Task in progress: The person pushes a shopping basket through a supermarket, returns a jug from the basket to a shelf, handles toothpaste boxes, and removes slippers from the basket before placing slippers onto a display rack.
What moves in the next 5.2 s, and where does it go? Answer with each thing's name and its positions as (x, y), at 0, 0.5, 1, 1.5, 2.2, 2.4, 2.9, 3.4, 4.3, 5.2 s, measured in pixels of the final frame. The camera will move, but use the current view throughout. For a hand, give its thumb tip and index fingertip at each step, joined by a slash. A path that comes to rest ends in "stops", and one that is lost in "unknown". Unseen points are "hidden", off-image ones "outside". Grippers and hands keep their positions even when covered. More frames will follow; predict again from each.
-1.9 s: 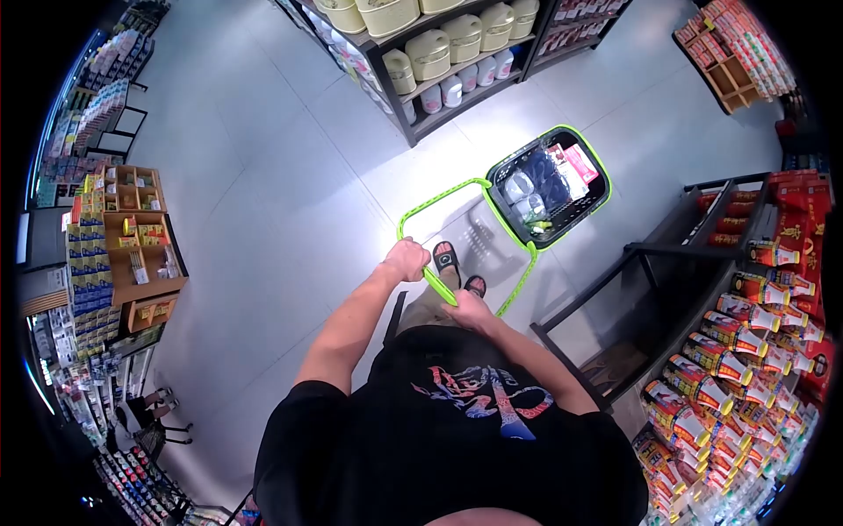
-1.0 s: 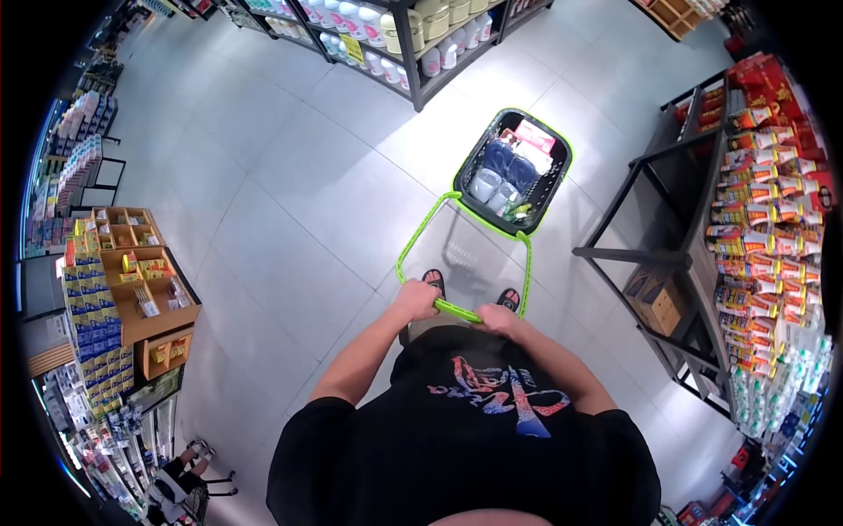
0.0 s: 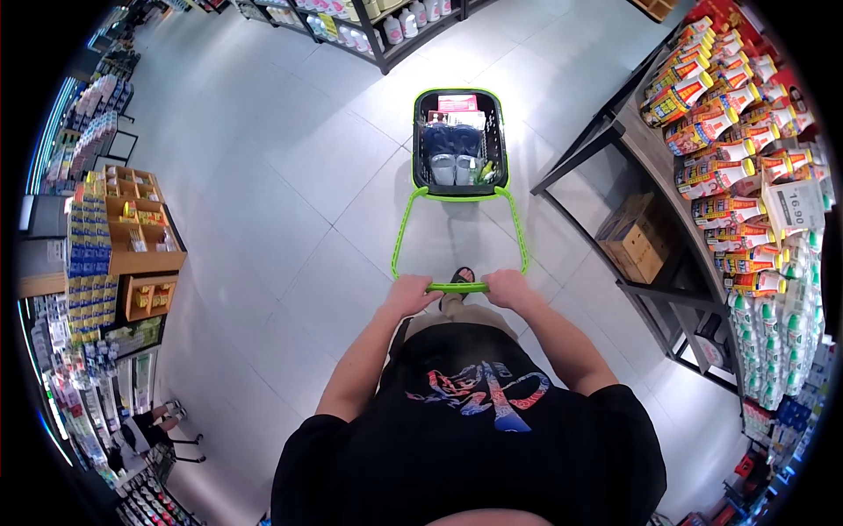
black and green wheeled shopping basket: (460, 145) (457, 228) (493, 259) (537, 257) (466, 164) (437, 141) (358, 94) (290, 79) (233, 46) (195, 50)
left hand: (441, 294)/(426, 289) (462, 392)/(446, 388) (532, 417)/(517, 416) (584, 378)/(571, 378) (588, 269)/(569, 280) (562, 239)/(544, 251) (466, 181)/(452, 191) (386, 122)/(379, 135) (279, 62)/(277, 76) (222, 49)/(222, 59)
right hand: (490, 289)/(492, 287) (508, 378)/(509, 374) (567, 393)/(569, 390) (617, 343)/(615, 342) (597, 227)/(596, 228) (570, 199)/(571, 201) (486, 148)/(482, 148) (403, 92)/(404, 95) (293, 39)/(295, 42) (240, 34)/(240, 35)

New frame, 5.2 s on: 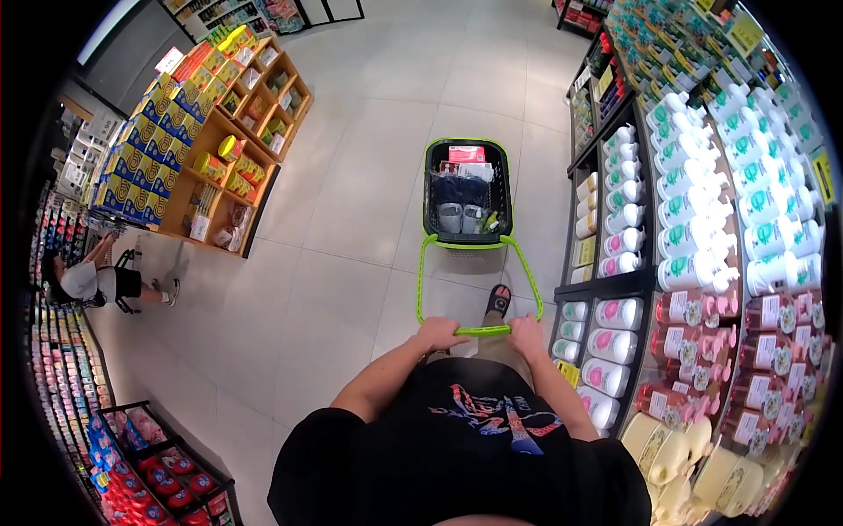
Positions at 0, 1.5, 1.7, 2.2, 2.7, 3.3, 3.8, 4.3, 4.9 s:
black and green wheeled shopping basket: (466, 192) (455, 27) (452, 18) outside outside outside outside outside outside
left hand: (468, 341)/(451, 339) (463, 67)/(452, 73) (461, 52)/(452, 57) (458, 19)/(450, 24) outside outside outside outside outside
right hand: (513, 334)/(512, 328) (494, 65)/(492, 67) (491, 52)/(490, 54) (480, 17)/(480, 19) outside outside outside outside outside

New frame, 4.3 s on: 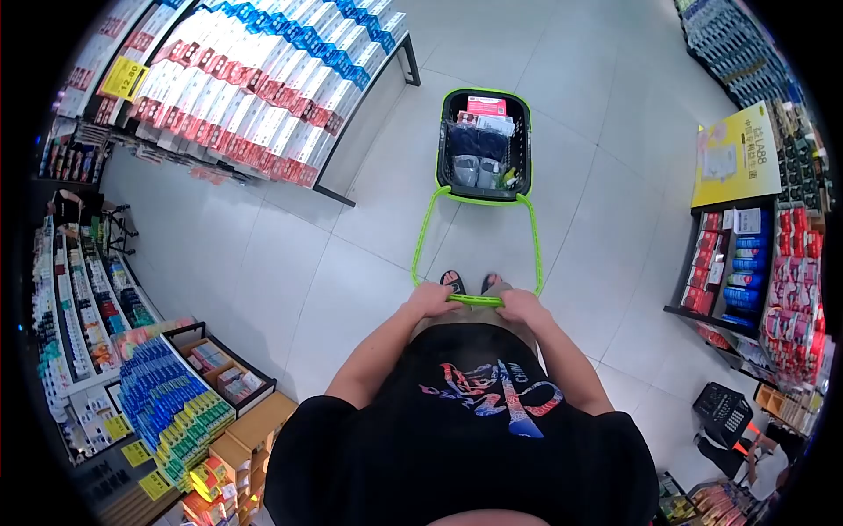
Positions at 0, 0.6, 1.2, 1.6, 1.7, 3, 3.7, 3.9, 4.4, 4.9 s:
black and green wheeled shopping basket: (485, 146) (490, 94) (473, 79) (477, 88) (476, 90) (483, 88) stops
red and white toothpaste box: hidden (493, 71) (471, 59) (480, 68) (480, 70) (489, 87) (488, 52) (469, 41) (361, 36) (296, 61)
blue and white toothpaste box: hidden (496, 65) (474, 53) (483, 63) (484, 64) (492, 81) (491, 47) (470, 35) (359, 29) (296, 54)
left hand: (458, 306)/(446, 296) (463, 222)/(454, 216) (410, 151)/(412, 150) (344, 133)/(342, 135) (348, 131)/(348, 133) (473, 86)/(469, 76) (471, 57)/(467, 44) (450, 45)/(443, 34) (346, 45)/(336, 42) (290, 68)/(296, 67)
right hand: (500, 310)/(504, 304) (512, 228)/(514, 222) (471, 221)/(477, 220) (465, 243)/(469, 243) (453, 245)/(458, 245) (506, 78)/(514, 87) (510, 47)/(518, 49) (492, 36)/(499, 36) (383, 20)/(390, 16) (302, 29)/(306, 24)

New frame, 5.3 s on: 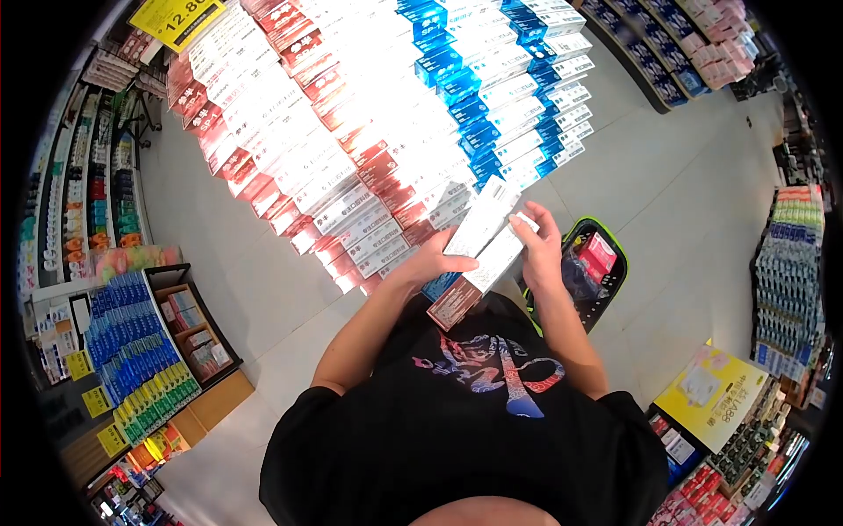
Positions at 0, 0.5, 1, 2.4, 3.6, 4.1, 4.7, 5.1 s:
red and white toothpaste box: (483, 271) (515, 233) (442, 205) (360, 249) (416, 208) (416, 208) (416, 208) hidden
blue and white toothpaste box: (470, 237) (499, 197) (376, 273) (310, 295) (584, 142) (562, 94) stops
left hand: (475, 262)/(482, 232) (516, 217)/(501, 190) (390, 270)/(390, 261) (310, 289)/(320, 281) (545, 158)/(538, 161) (504, 179)/(499, 182) (497, 186)/(497, 189) (495, 211)/(494, 215)
right hand: (515, 221)/(525, 202) (544, 197)/(530, 196) (474, 179)/(463, 178) (378, 237)/(375, 237) (602, 134)/(587, 136) (575, 88)/(570, 96) (574, 149)/(572, 150) (530, 308)/(529, 312)

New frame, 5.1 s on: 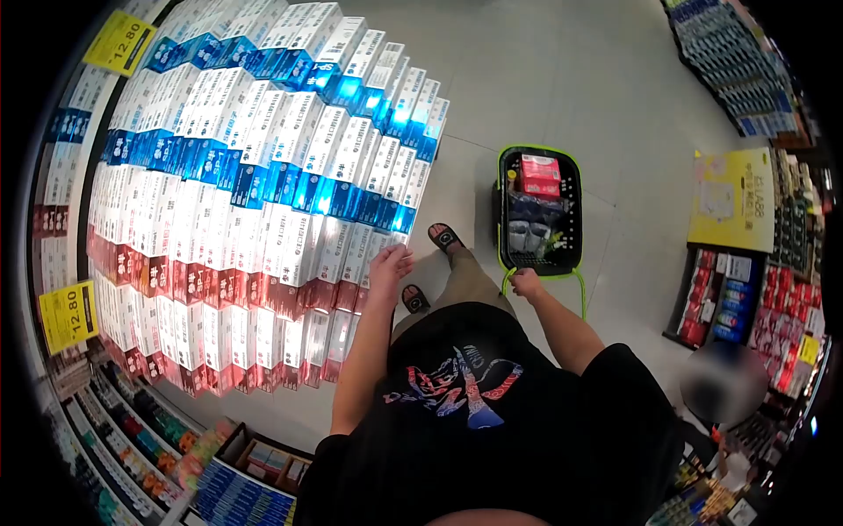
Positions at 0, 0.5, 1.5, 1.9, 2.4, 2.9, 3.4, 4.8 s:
black and green wheeled shopping basket: (539, 213) (545, 232) (568, 245) (567, 252) (557, 266) (545, 239) (564, 210) (605, 112)
left hand: (400, 249)/(404, 249) (445, 316)/(446, 315) (496, 386)/(491, 384) (496, 385)/(491, 381) (482, 384)/(486, 366) (451, 348)/(458, 334) (462, 332)/(460, 324) (534, 227)/(527, 219)
right hand: (507, 279)/(510, 282) (508, 367)/(510, 367) (538, 399)/(539, 390) (535, 397)/(538, 394) (493, 384)/(502, 379) (464, 353)/(473, 344) (490, 347)/(487, 337) (564, 239)/(560, 236)

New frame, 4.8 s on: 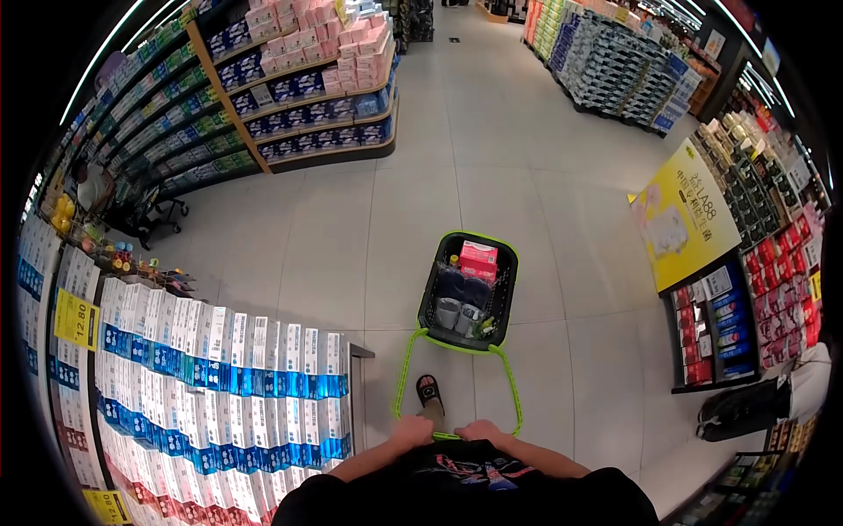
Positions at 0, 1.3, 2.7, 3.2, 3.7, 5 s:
black and green wheeled shopping basket: (468, 292) (514, 173) (508, 108) (521, 87) (513, 78) (501, 46)
left hand: (430, 439)/(423, 433) (487, 280)/(482, 281) (500, 163)/(497, 166) (521, 131)/(516, 133) (518, 116)/(513, 117) (503, 65)/(500, 67)
right hand: (461, 442)/(461, 436) (515, 274)/(524, 275) (535, 164)/(537, 161) (549, 132)/(549, 132) (541, 116)/(542, 117) (520, 68)/(521, 70)

